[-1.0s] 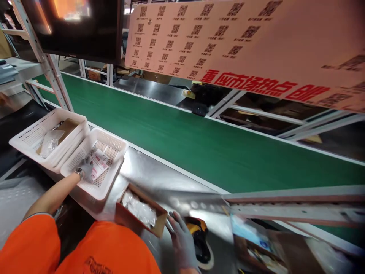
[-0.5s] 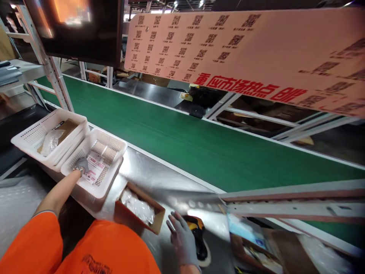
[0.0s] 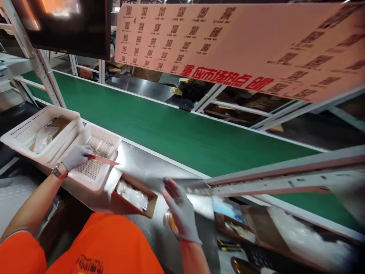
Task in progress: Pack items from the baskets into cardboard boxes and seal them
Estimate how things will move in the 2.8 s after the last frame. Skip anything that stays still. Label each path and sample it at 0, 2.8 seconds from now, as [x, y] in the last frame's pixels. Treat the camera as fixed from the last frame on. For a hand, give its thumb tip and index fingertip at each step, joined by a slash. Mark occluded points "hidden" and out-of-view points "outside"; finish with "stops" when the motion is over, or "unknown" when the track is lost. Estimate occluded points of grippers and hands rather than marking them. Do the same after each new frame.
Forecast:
pink and white printed card: [104, 160] [133, 191]
left hand: [95, 158]/[95, 161] [127, 194]/[122, 188]
right hand: [162, 192]/[165, 180] [142, 192]/[142, 190]

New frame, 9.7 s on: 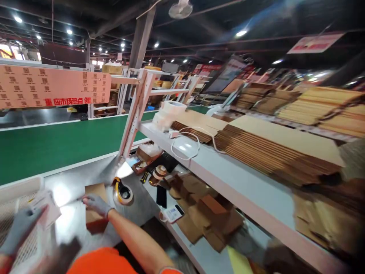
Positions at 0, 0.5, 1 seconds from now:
white shipping label: hidden [111, 214] [116, 222]
right hand: [83, 203]/[83, 205] [119, 217]/[115, 227] [133, 236]/[128, 239]

